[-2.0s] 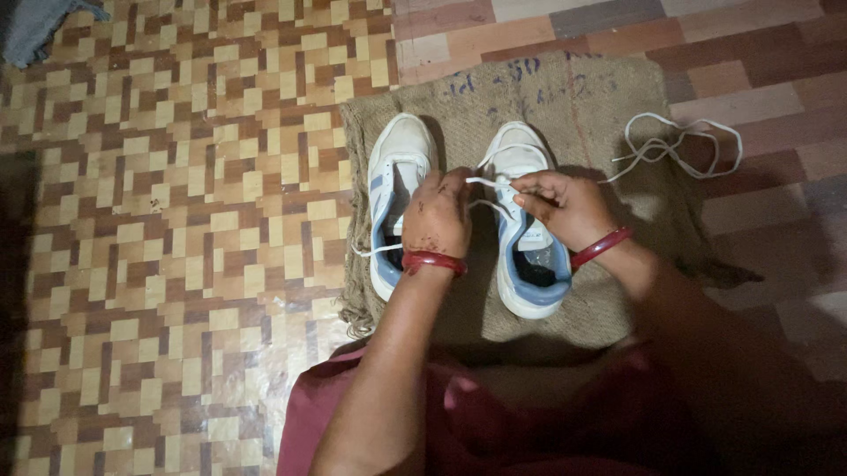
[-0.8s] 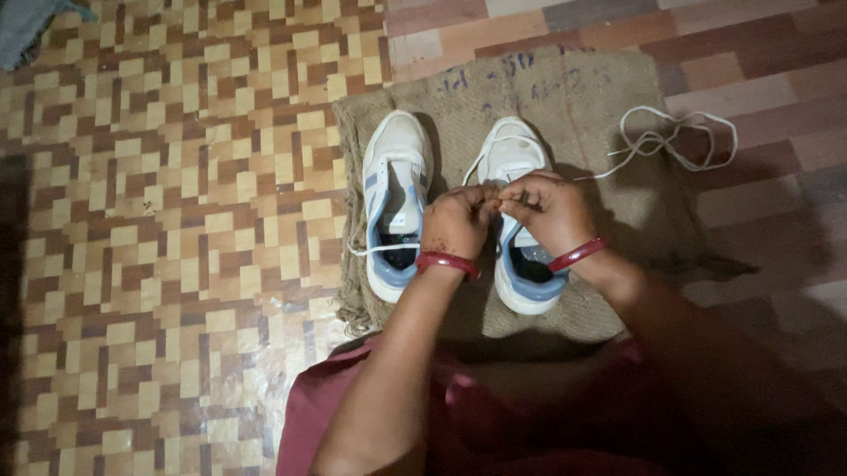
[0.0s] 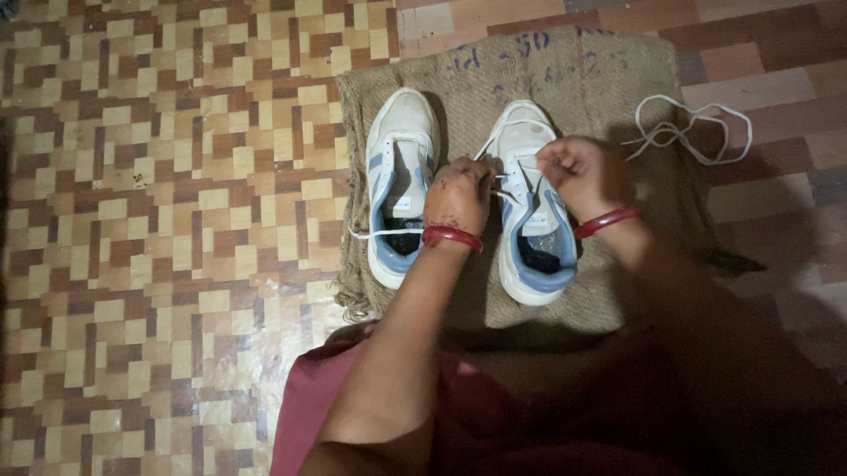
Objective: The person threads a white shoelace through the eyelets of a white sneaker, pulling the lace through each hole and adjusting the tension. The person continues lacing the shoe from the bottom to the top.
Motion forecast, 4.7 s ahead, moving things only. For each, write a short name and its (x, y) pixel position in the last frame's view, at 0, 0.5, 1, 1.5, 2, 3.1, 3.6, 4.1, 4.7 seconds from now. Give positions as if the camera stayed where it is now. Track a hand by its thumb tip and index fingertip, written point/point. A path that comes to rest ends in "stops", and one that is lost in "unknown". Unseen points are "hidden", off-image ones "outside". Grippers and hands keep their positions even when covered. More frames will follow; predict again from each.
white shoelace: (498, 176) (506, 169) (518, 167) (512, 164) (514, 166) (549, 156) (541, 153) (538, 154) (544, 149)
left hand: (490, 175)/(490, 170) (492, 178)/(504, 166) (507, 176)/(509, 162) (491, 177)/(501, 168) (521, 181)/(498, 170) (518, 192)/(498, 170) (515, 206)/(489, 179) (521, 215)/(504, 186) (521, 222)/(513, 180)
right hand: (543, 163)/(543, 158) (526, 182)/(526, 173) (525, 190)/(525, 176) (518, 189)/(518, 177) (524, 191)/(518, 178) (654, 174)/(642, 163) (589, 183)/(586, 179) (585, 188)/(587, 185) (577, 171)/(572, 145)

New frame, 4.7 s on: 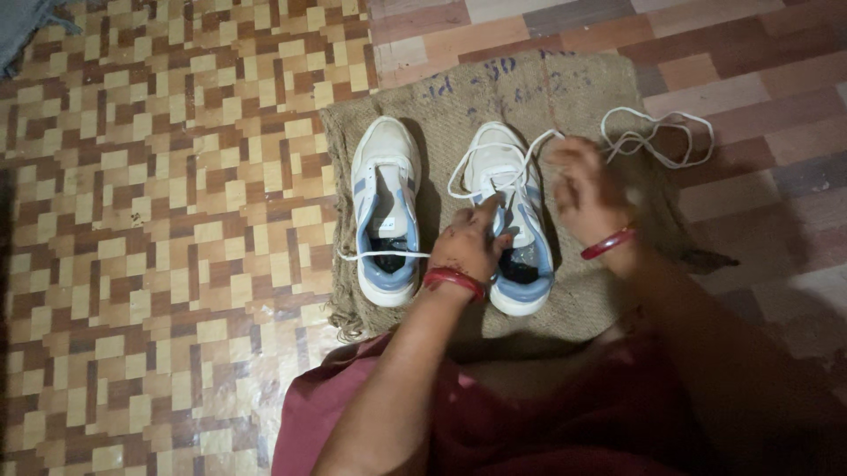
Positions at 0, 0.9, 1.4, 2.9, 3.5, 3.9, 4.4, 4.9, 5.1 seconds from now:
white shoelace: (521, 168) (515, 186) (551, 170) (526, 193) (529, 192) (529, 192) (499, 192) stops
left hand: (507, 239)/(496, 198) (482, 239)/(503, 210) (489, 235)/(506, 209) (503, 248)/(506, 204) (511, 234)/(486, 200) (509, 256)/(482, 222) (511, 269)/(488, 198) stops
right hand: (559, 183)/(551, 158) (546, 189)/(535, 186) (636, 136)/(631, 134) (552, 196)/(551, 180) (535, 236)/(556, 226) (541, 240)/(560, 227) (517, 220)/(505, 180) (519, 234)/(506, 175) (519, 236)/(501, 183)

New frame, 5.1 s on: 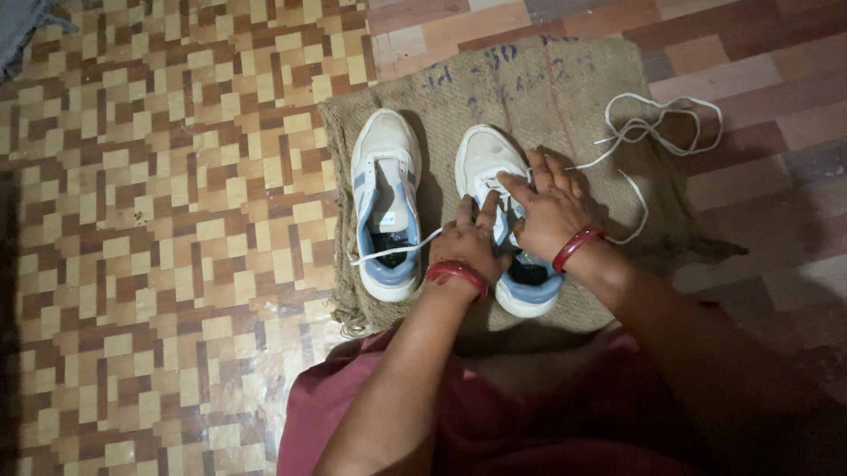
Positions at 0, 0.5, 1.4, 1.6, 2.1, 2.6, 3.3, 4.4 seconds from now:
white shoelace: (495, 186) (510, 191) (522, 185) (513, 207) (474, 127) (493, 176) (449, 214) (502, 185)
left hand: (509, 262)/(491, 190) (517, 244)/(490, 190) (522, 240)/(498, 192) (509, 217)/(506, 180) (383, 157)/(385, 155) (440, 175)/(430, 153) (418, 162)/(419, 158) (512, 187)/(508, 185)
right hand: (521, 227)/(502, 174) (517, 222)/(517, 180) (523, 194)/(531, 183) (506, 221)/(501, 198) (600, 122)/(594, 113) (537, 177)/(533, 168) (510, 218)/(499, 202) (549, 193)/(538, 190)

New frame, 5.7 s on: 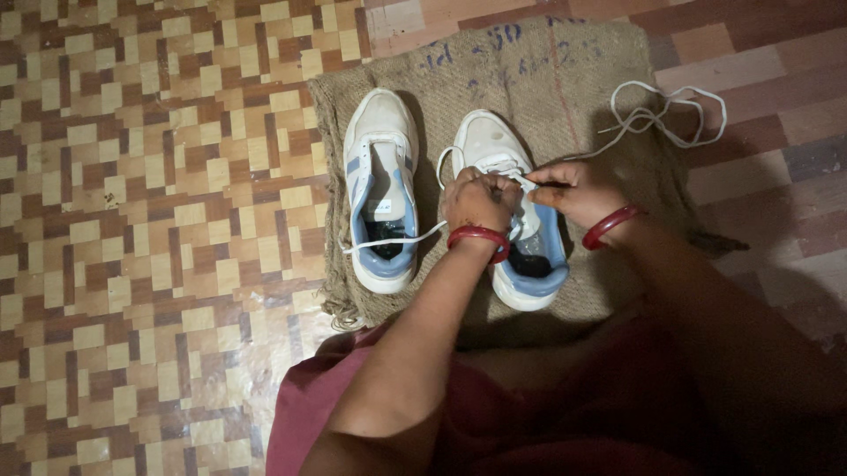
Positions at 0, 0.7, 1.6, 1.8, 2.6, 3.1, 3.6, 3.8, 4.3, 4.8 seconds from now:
white shoelace: (510, 177) (508, 177) (528, 179) (572, 146) (544, 173) (541, 171) (516, 185) (514, 186) (517, 188) (530, 182)
left hand: (515, 191)/(507, 189) (511, 191)/(506, 189) (513, 189)/(497, 192) (516, 193)/(498, 190) (509, 190)/(490, 176) (496, 214)/(468, 184) (511, 221)/(484, 194) (509, 223)/(484, 198) (510, 221)/(484, 193) (513, 227)/(486, 196)
right hand: (531, 195)/(524, 181) (526, 191)/(522, 183) (543, 174)/(540, 175) (660, 113)/(656, 120) (601, 156)/(596, 156) (576, 180)/(579, 172) (536, 185)/(535, 159) (526, 190)/(523, 178) (533, 184)/(533, 179) (560, 169)/(554, 168)

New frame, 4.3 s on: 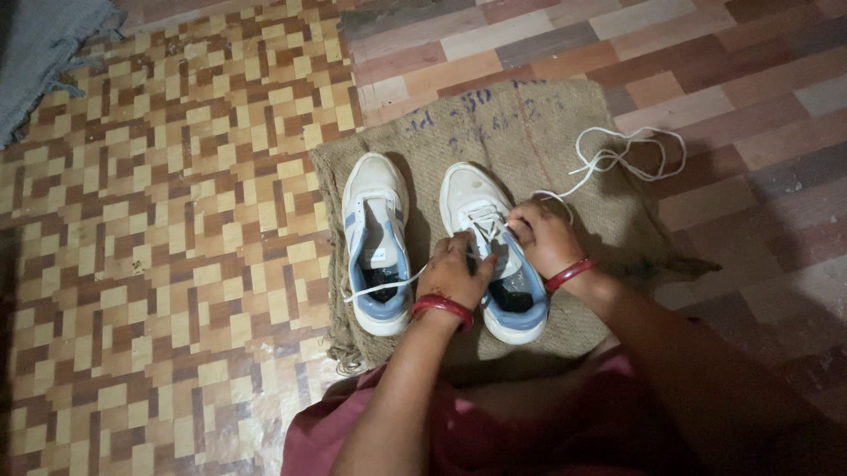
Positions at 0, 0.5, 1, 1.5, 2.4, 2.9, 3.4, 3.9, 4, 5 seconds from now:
white shoelace: (499, 226) (513, 219) (509, 219) (500, 226) (485, 224) (500, 224) (505, 225) (508, 224) (501, 239) (459, 220)
left hand: (493, 258)/(468, 234) (496, 264)/(470, 236) (500, 262)/(467, 233) (496, 256)/(463, 234) (496, 266)/(462, 235) (492, 250)/(442, 235) (491, 254)/(454, 238) (493, 253)/(480, 219) (496, 255)/(490, 221) (443, 210)/(440, 210)
right hand: (513, 222)/(513, 217) (540, 206)/(534, 205) (518, 212)/(524, 198) (503, 239)/(509, 220) (509, 258)/(476, 238) (501, 252)/(505, 205) (507, 249)/(510, 223) (501, 235)/(508, 233) (491, 254)/(493, 244) (496, 238)/(490, 225)

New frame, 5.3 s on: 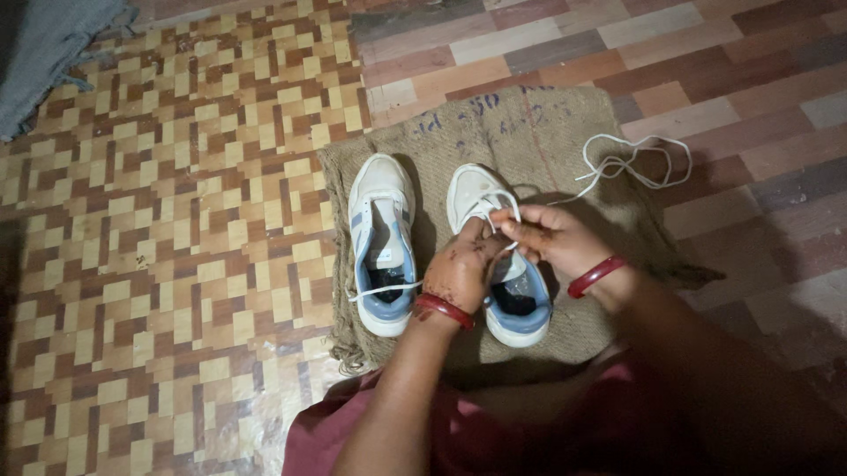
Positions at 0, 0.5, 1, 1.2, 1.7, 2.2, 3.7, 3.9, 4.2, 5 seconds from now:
white shoelace: (504, 212) (499, 195) (488, 233) (480, 228) (477, 224) (459, 208) (454, 201) (455, 200) (456, 200) (465, 206)
left hand: (496, 252)/(504, 238) (436, 221)/(406, 186) (486, 247)/(487, 232) (470, 241)/(467, 229) (451, 242)/(453, 205) (467, 234)/(463, 229) (468, 239)/(471, 233) (471, 234)/(469, 235) (473, 237)/(470, 235) (491, 239)/(476, 231)
right hand: (507, 227)/(491, 222) (541, 193)/(536, 188) (493, 246)/(492, 237) (508, 227)/(506, 219) (507, 229)/(506, 221) (501, 241)/(504, 231) (494, 245)/(490, 234) stops

